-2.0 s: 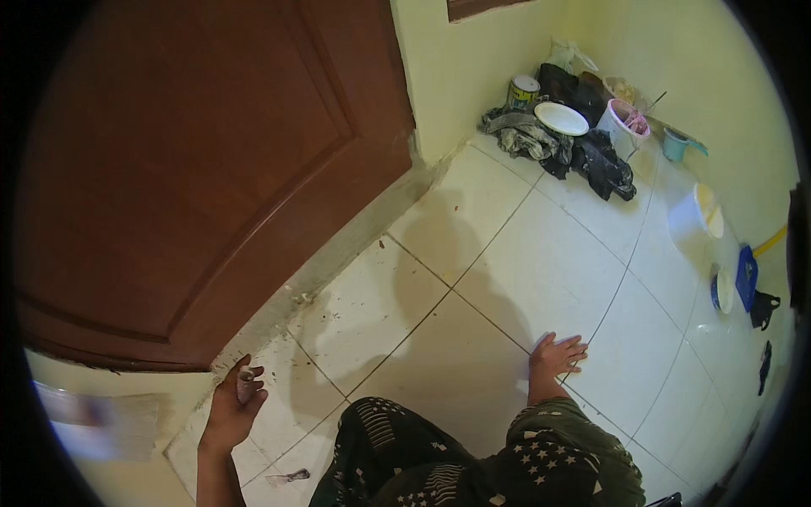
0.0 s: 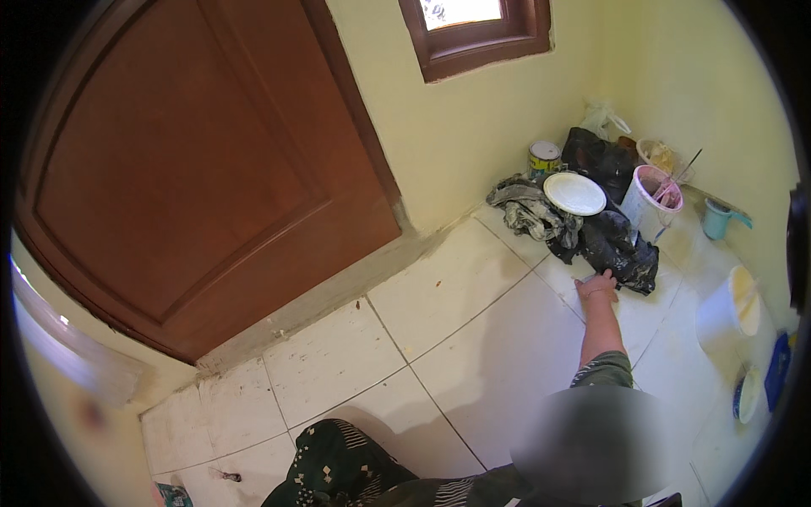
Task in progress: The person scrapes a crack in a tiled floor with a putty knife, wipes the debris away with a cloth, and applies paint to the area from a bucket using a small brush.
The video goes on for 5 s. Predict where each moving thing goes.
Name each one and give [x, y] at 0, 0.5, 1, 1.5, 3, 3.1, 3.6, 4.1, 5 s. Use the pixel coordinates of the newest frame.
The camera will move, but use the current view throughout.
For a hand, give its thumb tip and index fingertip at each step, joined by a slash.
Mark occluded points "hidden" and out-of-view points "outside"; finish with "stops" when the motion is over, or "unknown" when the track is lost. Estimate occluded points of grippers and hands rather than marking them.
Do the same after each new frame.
small brown-handled paintbrush: hidden hidden hidden [470, 380] [478, 424] [477, 424] [482, 418] [487, 412] [356, 385]
round white bucket lid: [574, 194] [574, 194] [574, 194] [574, 194] [577, 205] [577, 204] [579, 204] [587, 212] [577, 224]
right hand: [580, 285]/[602, 274] [572, 302]/[596, 296] [568, 305]/[586, 301] [563, 307]/[583, 303] [591, 193]/[613, 175] [590, 191]/[613, 174] [591, 190]/[603, 194] [600, 189]/[605, 200] [552, 264]/[565, 258]

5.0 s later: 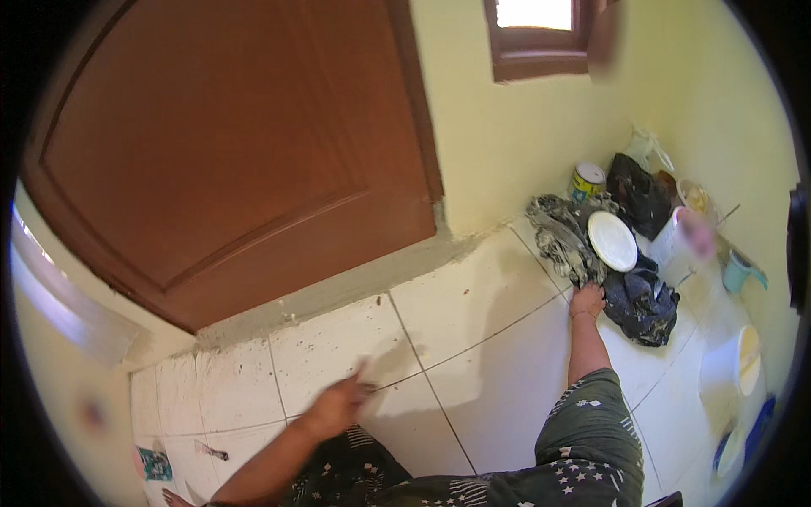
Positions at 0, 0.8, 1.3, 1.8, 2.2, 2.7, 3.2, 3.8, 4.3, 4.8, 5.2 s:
paint-stained gray and black cloth: [564, 240] [496, 242] [402, 246] [277, 365] [310, 338] stops
small brown-handled paintbrush: [364, 387] [129, 465] hidden hidden hidden [87, 410] [128, 381] [108, 357] [148, 333] [124, 345] [143, 386]
left hand: [358, 405]/[368, 384] [134, 463]/[125, 450] unknown

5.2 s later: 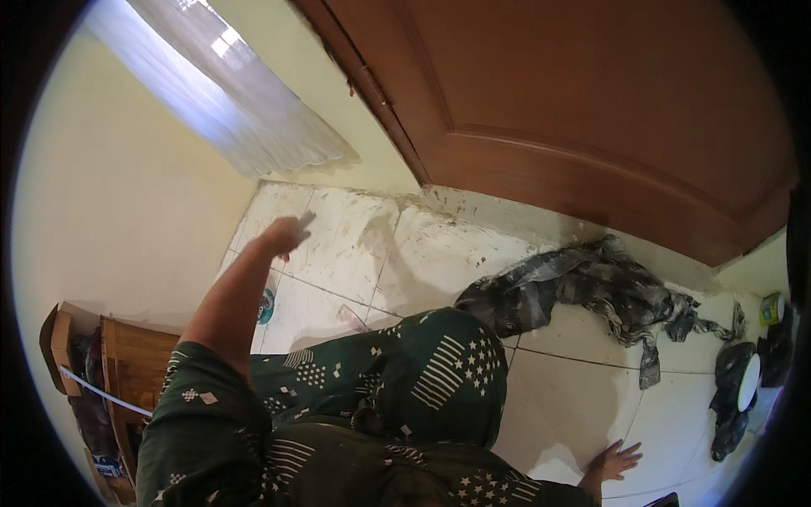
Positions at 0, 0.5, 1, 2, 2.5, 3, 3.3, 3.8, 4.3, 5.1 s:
paint-stained gray and black cloth: [590, 284] [590, 284] [569, 287] [340, 252] [347, 233] [426, 239] [378, 238] [419, 228] [398, 262] [415, 287]
small brown-handled paintbrush: [304, 223] [312, 300] [323, 315] stops
left hand: [306, 238]/[309, 219] [319, 308]/[312, 303] [326, 323]/[310, 314] [329, 322]/[318, 315] [334, 323]/[320, 317] [332, 322]/[319, 316] [334, 326]/[320, 319] [330, 324]/[317, 317] stops
right hand: [624, 440]/[642, 443] [601, 423]/[614, 440] [522, 324]/[527, 287] [293, 223]/[300, 220] [313, 226]/[308, 212] [418, 240]/[413, 213] [343, 239]/[341, 219] [416, 222]/[412, 205] [353, 265]/[355, 257] [364, 287]/[367, 280]

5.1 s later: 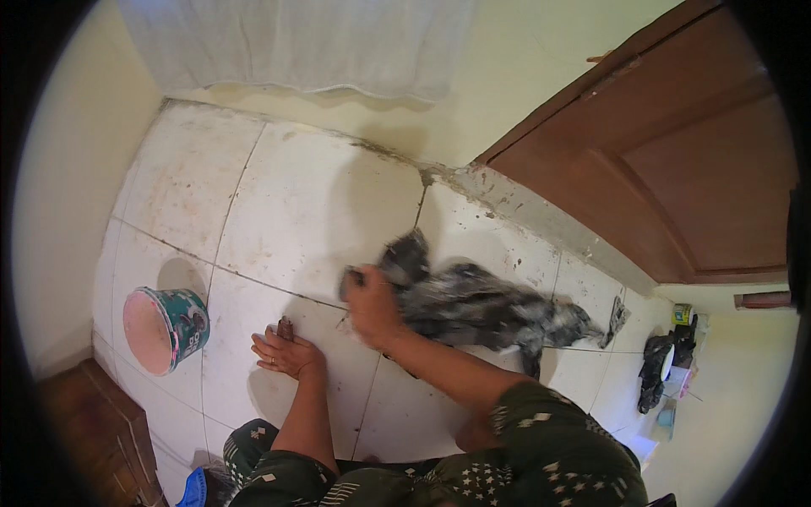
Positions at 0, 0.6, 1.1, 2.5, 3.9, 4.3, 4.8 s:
paint-stained gray and black cloth: [475, 307] [556, 322] [429, 230] [571, 310] [554, 373] stops
putty knife with dark handle: [383, 347] [383, 347] [383, 347] [383, 347] [513, 298] [520, 282] [501, 293]
right hand: [361, 292]/[363, 281] [505, 255]/[512, 251] [332, 213]/[330, 197] [502, 256]/[504, 248] [523, 329]/[521, 300] [514, 307]/[517, 288] [509, 303]/[510, 283]

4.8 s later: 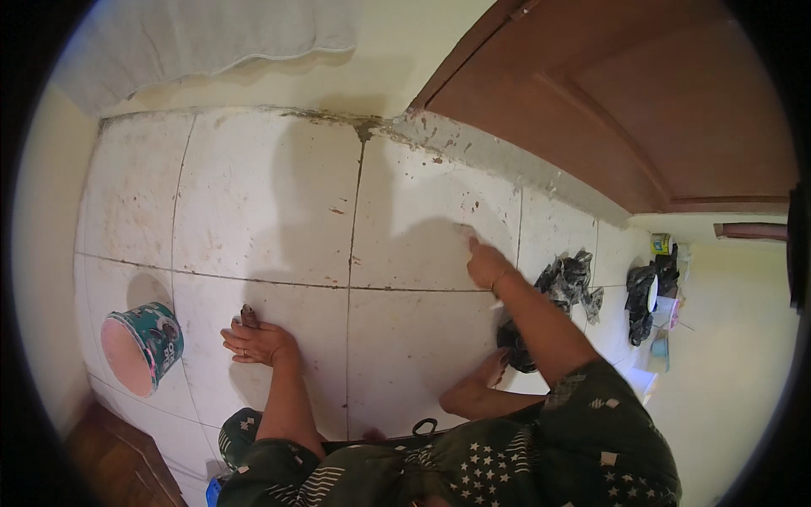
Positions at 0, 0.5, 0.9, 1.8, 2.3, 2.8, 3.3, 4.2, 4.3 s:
putty knife with dark handle: [470, 240] [492, 194] [529, 221] [490, 201] [476, 219] [480, 191] [494, 207] [504, 223] [503, 222]
right hand: [479, 250]/[478, 229] [490, 219]/[494, 203] [530, 242]/[532, 233] [489, 221]/[491, 222] [483, 230]/[484, 231] [482, 219]/[486, 218] [499, 224]/[505, 208] [504, 222]/[509, 216] [505, 219]/[510, 212]

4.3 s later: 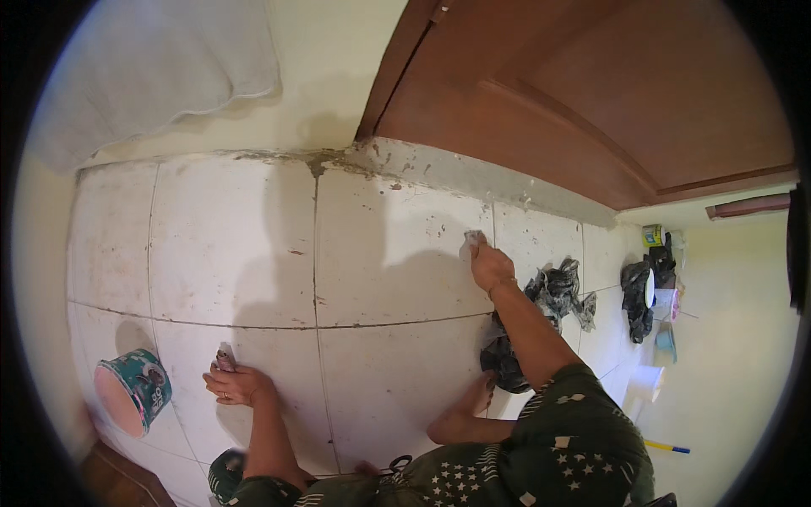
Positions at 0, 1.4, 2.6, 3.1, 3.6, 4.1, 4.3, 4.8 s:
putty knife with dark handle: [475, 242] [462, 242] [488, 213] [481, 226] [427, 261] [402, 223] [398, 211] [421, 190]
right hand: [476, 239]/[482, 230] [467, 239]/[473, 234] [483, 225]/[490, 217] [475, 234]/[482, 227] [441, 262]/[448, 244] [399, 234]/[410, 217] [391, 215]/[402, 200] [406, 204]/[416, 193]

